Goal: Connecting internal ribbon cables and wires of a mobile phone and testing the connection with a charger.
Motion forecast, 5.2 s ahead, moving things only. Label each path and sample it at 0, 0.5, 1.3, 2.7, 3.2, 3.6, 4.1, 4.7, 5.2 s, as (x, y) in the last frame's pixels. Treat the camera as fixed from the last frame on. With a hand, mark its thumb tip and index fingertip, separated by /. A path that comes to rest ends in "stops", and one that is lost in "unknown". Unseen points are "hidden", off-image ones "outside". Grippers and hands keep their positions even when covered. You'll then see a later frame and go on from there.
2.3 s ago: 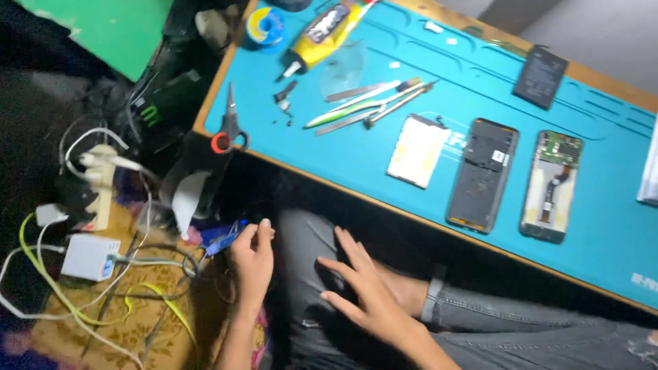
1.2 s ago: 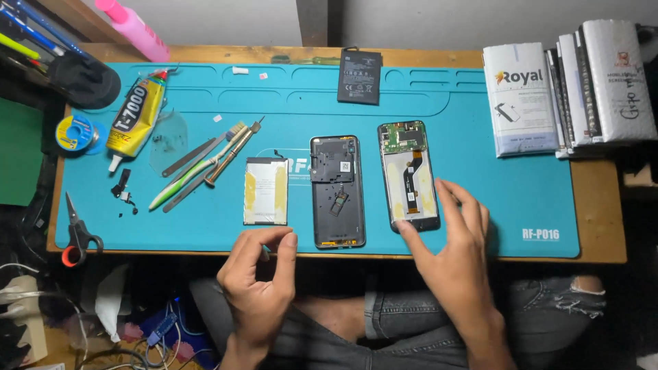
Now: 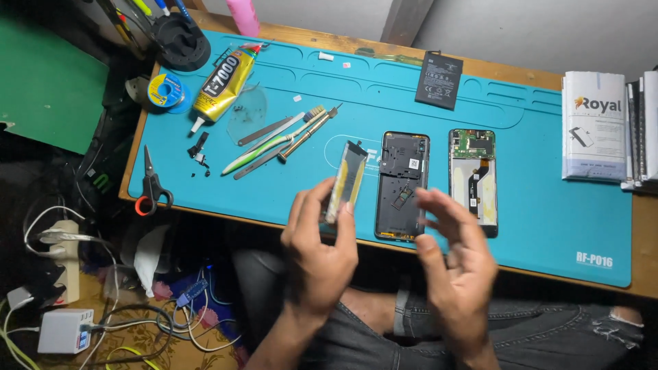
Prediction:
phone battery with silver label: (347, 183) (392, 268) (351, 216) (347, 152) stops
opened phone with green circuit board: (473, 182) (473, 182) (473, 182) (501, 174) (499, 181) stops
left hand: (342, 202)/(335, 180) (354, 242)/(360, 221) (343, 212)/(342, 200) (341, 156)/(335, 143) (340, 154)/(338, 145) (342, 153)/(339, 144) (341, 154)/(340, 145) (331, 148)/(338, 145) (330, 147)/(330, 160)
right hand: (421, 235)/(433, 193) (401, 267)/(380, 239) (462, 219)/(476, 189) (533, 188)/(518, 149) (526, 202)/(516, 158) (526, 202)/(513, 158) stops

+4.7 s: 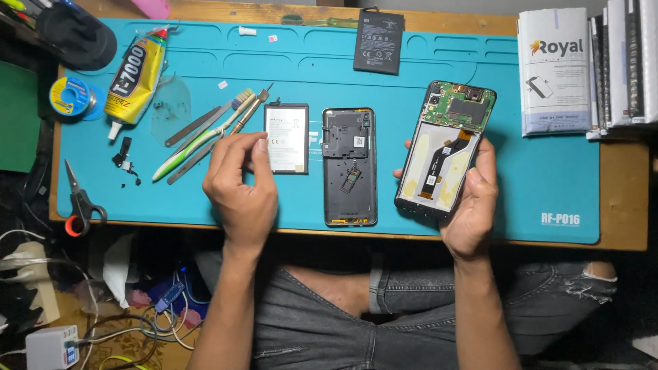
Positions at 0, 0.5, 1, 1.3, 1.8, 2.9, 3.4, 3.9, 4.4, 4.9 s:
opened phone with green circuit board: (445, 150) (446, 150) (441, 152) (437, 151) (438, 154) (472, 154) (451, 161) (460, 140) (454, 140) (480, 139)
gold precision screwdriver: (247, 116) (247, 116) (247, 116) (247, 116) (247, 116) (247, 116) (247, 116) (243, 116) (243, 139) (407, 235)
left hand: (257, 138)/(265, 134) (253, 139)/(258, 152) (426, 158)/(426, 140) (447, 145)/(458, 138) (452, 146)/(463, 144) (449, 180)/(443, 186) (375, 145)/(368, 143) (243, 133)/(238, 118) (235, 153)/(242, 136) (418, 242)/(425, 231)
right hand: (469, 171)/(457, 123) (470, 170)/(458, 123) (475, 184)/(466, 126) (466, 178)/(458, 127) (451, 168)/(452, 138) (505, 163)/(468, 132) (489, 160)/(436, 131) (496, 151)/(450, 108) (432, 177)/(443, 114) (478, 154)/(446, 126)

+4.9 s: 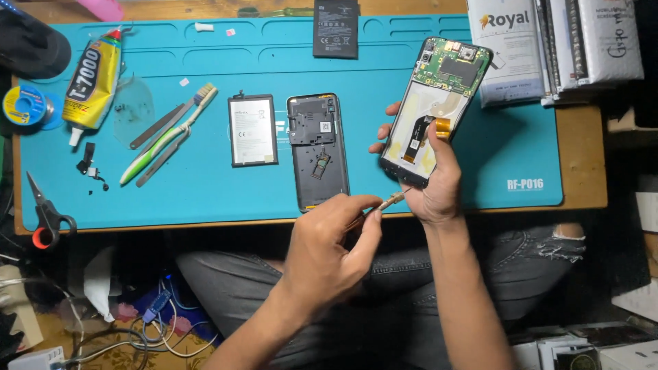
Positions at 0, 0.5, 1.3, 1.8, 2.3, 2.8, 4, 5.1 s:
opened phone with green circuit board: (436, 111) (434, 112) (392, 81) (389, 83) (393, 82) stops
gold precision screwdriver: (374, 211) (388, 207) (365, 173) (359, 181) (366, 180) stops
left hand: (383, 214)/(388, 203) (389, 210)/(397, 203) (365, 182)/(370, 168) (384, 194)/(364, 168) (374, 185)/(353, 202) (372, 184)/(363, 181) (382, 182)/(365, 181) (380, 188)/(369, 158)
right hand: (434, 125)/(404, 103) (449, 127)/(404, 106) (451, 92)/(369, 80) (445, 97)/(364, 84) (448, 99)/(368, 81) stops

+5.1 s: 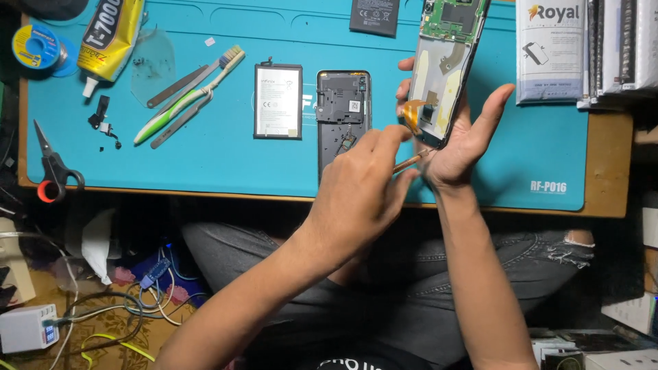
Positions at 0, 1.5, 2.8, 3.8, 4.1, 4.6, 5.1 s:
opened phone with green circuit board: (446, 64) (446, 63) (438, 107) (402, 155) (399, 157) (397, 171) (399, 177)
gold precision screwdriver: (401, 166) (405, 164) hidden (222, 122) stops
left hand: (411, 175)/(405, 142) (425, 168)/(408, 163) (298, 121)/(241, 62) (391, 186)/(386, 172) (387, 189)/(379, 177) (387, 192)/(376, 187) (385, 202)/(381, 199)
right hand: (510, 89)/(416, 62) (513, 89)/(418, 59) (441, 124)/(463, 88) (422, 156)/(425, 129) (417, 165)/(419, 135) (412, 173)/(417, 153) (424, 169)/(418, 163)

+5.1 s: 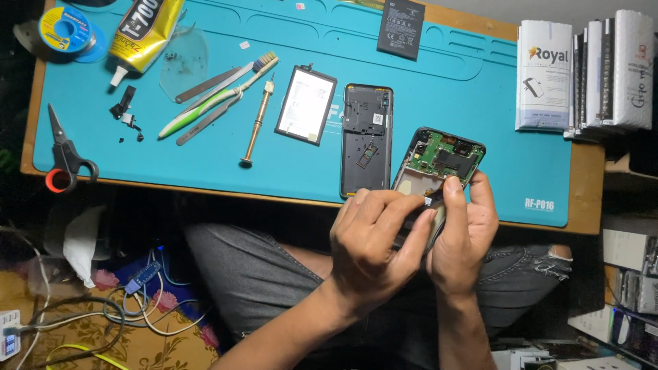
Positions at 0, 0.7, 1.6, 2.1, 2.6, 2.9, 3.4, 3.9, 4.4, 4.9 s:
opened phone with green circuit board: (433, 185) (426, 183) (427, 181) (427, 182) (422, 181) (426, 184) (429, 189) (429, 189) (426, 189) (398, 221)
left hand: (425, 206)/(421, 203) (417, 205)/(415, 198) (416, 201)/(414, 195) (417, 208)/(414, 201) (412, 204)/(408, 195) (414, 204)/(411, 198) (420, 212)/(416, 204) (419, 211)/(416, 204) (420, 213)/(415, 206) (400, 203)/(392, 159)
right hand: (453, 180)/(446, 174) (461, 187)/(443, 173) (432, 187)/(441, 164) (430, 189)/(443, 162) (432, 192)/(439, 159) (438, 186)/(443, 162) (448, 188)/(445, 170) (451, 187)/(443, 177) (449, 185)/(436, 177) (425, 204)/(407, 187)

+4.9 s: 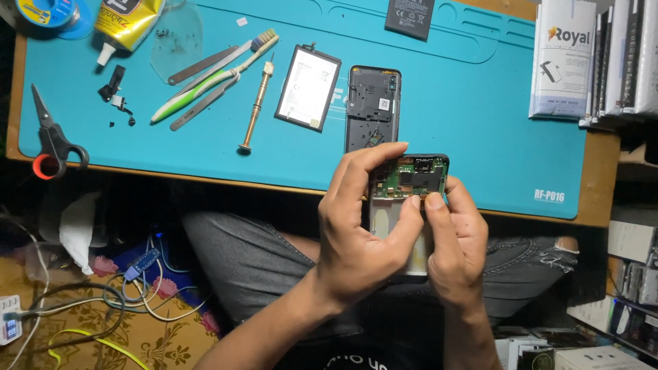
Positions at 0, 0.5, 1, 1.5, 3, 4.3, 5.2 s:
phone battery with silver label: (307, 88) (307, 88) (307, 88) (307, 88) (307, 88) (431, 200) (422, 199)
opened phone with green circuit board: (405, 214) (401, 217) (398, 215) (406, 198) (417, 195) (443, 178) (443, 182)
left hand: (409, 196)/(401, 148) (404, 200)/(397, 150) (404, 194)/(398, 147) (404, 179)/(409, 126) (414, 208)/(407, 173) (429, 233)/(396, 209) (424, 235)/(401, 205)
right hand: (434, 196)/(415, 178) (430, 194)/(406, 185) (422, 194)/(404, 176) (428, 170)/(411, 156) (434, 195)/(429, 156) (479, 196)/(469, 151) (439, 193)/(463, 154)

